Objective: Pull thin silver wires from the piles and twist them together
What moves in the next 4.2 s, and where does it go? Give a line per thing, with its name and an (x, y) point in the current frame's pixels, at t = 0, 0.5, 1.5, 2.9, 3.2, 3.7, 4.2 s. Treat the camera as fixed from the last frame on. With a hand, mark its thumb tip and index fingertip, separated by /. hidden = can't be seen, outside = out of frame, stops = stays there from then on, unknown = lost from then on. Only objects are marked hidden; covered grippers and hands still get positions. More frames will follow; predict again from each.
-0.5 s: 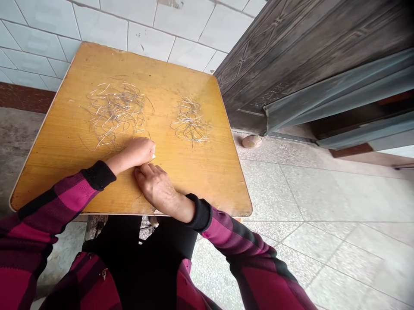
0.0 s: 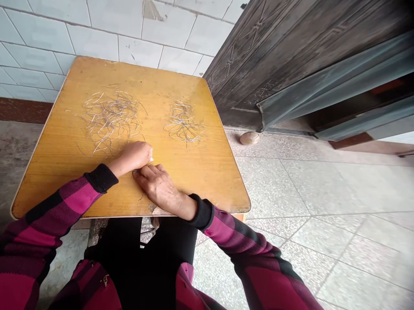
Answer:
left hand: (148, 158)/(148, 160) (148, 158)/(149, 160) (136, 195)/(140, 177) (137, 194)/(141, 178) (135, 193)/(140, 176) (152, 206)/(152, 183) (154, 204)/(151, 182)
right hand: (138, 178)/(135, 174) (140, 176)/(136, 175) (143, 179)/(144, 182) (172, 166)/(171, 163) (167, 163)/(167, 163) (158, 158)/(156, 156) (148, 156)/(147, 158)

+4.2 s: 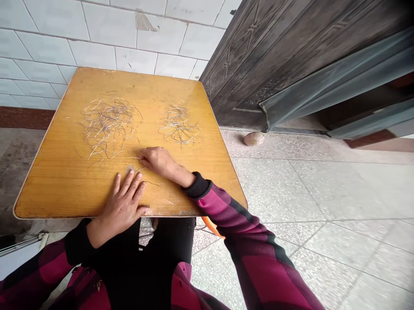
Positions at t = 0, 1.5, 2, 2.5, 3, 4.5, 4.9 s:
thin dark silver wire: (151, 183) (151, 183) (151, 183) (151, 183) (149, 185) (162, 183) (162, 186)
short thin silver wire: (137, 158) (142, 169) (142, 169) (142, 169) (142, 167) (148, 175) (149, 179)
left hand: (147, 205)/(146, 184) (154, 199)/(144, 182) (153, 198)/(143, 181) (143, 191)/(140, 175) (135, 176)/(138, 174) (149, 162)/(150, 166) (150, 167)/(150, 174)
right hand: (143, 159)/(142, 161) (146, 160)/(142, 155) (145, 159)/(145, 158) (151, 153)/(147, 152) (157, 191)/(159, 189) (155, 163)/(155, 168) (155, 170)/(157, 174)

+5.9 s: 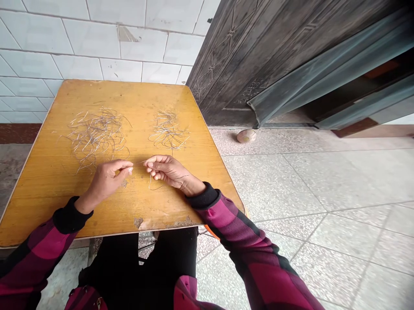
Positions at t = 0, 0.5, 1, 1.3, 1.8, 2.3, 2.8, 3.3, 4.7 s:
thin dark silver wire: (151, 186) (152, 187) (152, 185) (149, 183) (148, 164) (148, 165) (154, 170) (163, 179) (157, 190)
short thin silver wire: (138, 164) (140, 165) (139, 163) (137, 163) (139, 164) (140, 164) (131, 152) (150, 184) (146, 175)
left hand: (130, 168)/(133, 167) (129, 170)/(135, 169) (129, 167)/(132, 168) (125, 165)/(125, 170) (127, 166)/(128, 170) (130, 166)/(130, 171) (126, 162)/(123, 166) (140, 181)/(142, 179) (140, 177)/(142, 177)
right hand: (148, 164)/(145, 164) (147, 167)/(145, 166) (148, 164)/(146, 163) (146, 163)/(145, 163) (158, 166)/(155, 167) (159, 186)/(158, 186) (163, 163)/(163, 162) (169, 159)/(166, 157) (153, 165)/(154, 162)

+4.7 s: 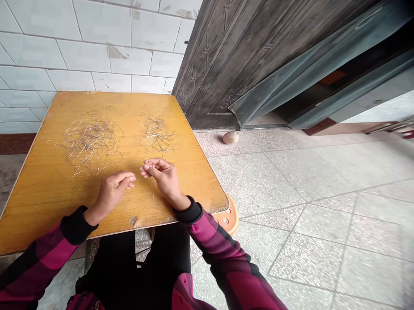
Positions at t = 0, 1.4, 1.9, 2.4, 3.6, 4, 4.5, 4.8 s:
thin dark silver wire: (149, 188) (144, 166) (138, 178) (141, 179) hidden hidden (127, 196) (138, 200)
short thin silver wire: (138, 177) (133, 168) (134, 174) (137, 173) hidden hidden (129, 188) (129, 186)
left hand: (133, 178)/(135, 179) (125, 172)/(117, 176) (130, 170)/(124, 176) (134, 171)/(129, 175) (132, 172)/(125, 176) (134, 179)/(133, 185) (135, 175)/(134, 179) (127, 215)/(129, 202)
right hand: (144, 166)/(145, 164) (150, 165)/(149, 156) (144, 182)/(145, 187) (148, 180)/(145, 180) (127, 196)/(129, 198) (126, 200)/(122, 198) (143, 198)/(141, 193) (155, 205)/(151, 198)

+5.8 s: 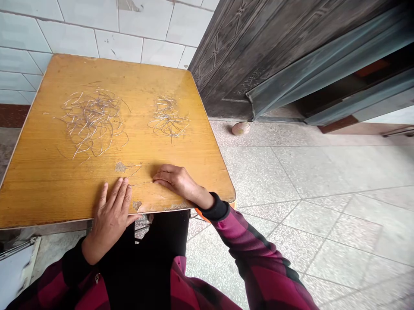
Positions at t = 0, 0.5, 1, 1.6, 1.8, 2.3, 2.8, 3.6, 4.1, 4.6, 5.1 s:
thin dark silver wire: (141, 182) (139, 182) (137, 184) (142, 185) (142, 185) (142, 185) (137, 186) (162, 158) (167, 149) hidden hidden
short thin silver wire: (135, 168) (133, 168) (133, 167) (134, 169) (134, 169) (134, 169) (133, 168) (158, 148) (163, 140) hidden hidden
bright silver wire: hidden hidden hidden hidden (79, 147) (79, 147) (79, 147) (79, 147) (79, 150) (80, 153) (80, 156)
left hand: (139, 210)/(134, 185) (139, 210)/(133, 185) (138, 210)/(133, 186) (139, 212)/(134, 187) (131, 213)/(125, 190) (77, 205)/(76, 194) (110, 144)/(110, 146) (109, 147)/(111, 150) (111, 151)/(112, 150) (99, 145)/(100, 140) (78, 131)/(81, 130)
right hand: (155, 182)/(154, 181) (153, 179)/(150, 180) (149, 183)/(145, 183) (168, 180)/(162, 179) (173, 179)/(168, 177) (167, 186)/(164, 181) (160, 184)/(157, 183) (181, 158)/(179, 161) (188, 151)/(183, 150) (127, 143)/(127, 145) (100, 150)/(104, 152)

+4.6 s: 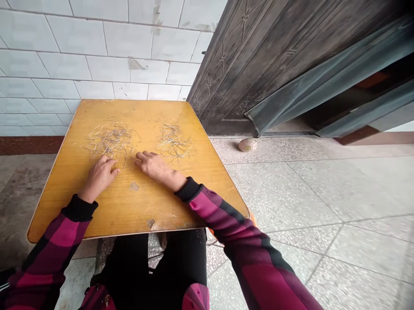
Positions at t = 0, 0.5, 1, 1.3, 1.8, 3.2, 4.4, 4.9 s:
bright silver wire: (103, 175) (103, 177) (105, 180) (111, 174) (117, 171) (131, 191) (139, 183) (139, 181)
long curved silver wire: hidden (116, 171) (124, 170) (135, 168) (154, 154) (166, 196) stops
left hand: (116, 167)/(117, 163) (101, 157)/(103, 155) (106, 162)/(107, 160) (111, 170)/(113, 166) (117, 164)/(118, 159) (138, 183)/(139, 187) (137, 182)/(137, 189) (136, 180)/(138, 180)
right hand: (140, 164)/(140, 167) (118, 172)/(120, 173) (128, 179)/(130, 182) (140, 180)/(139, 184) (154, 162)/(153, 158) (141, 180)/(141, 179) (147, 179)/(144, 183) (147, 179)/(145, 180)

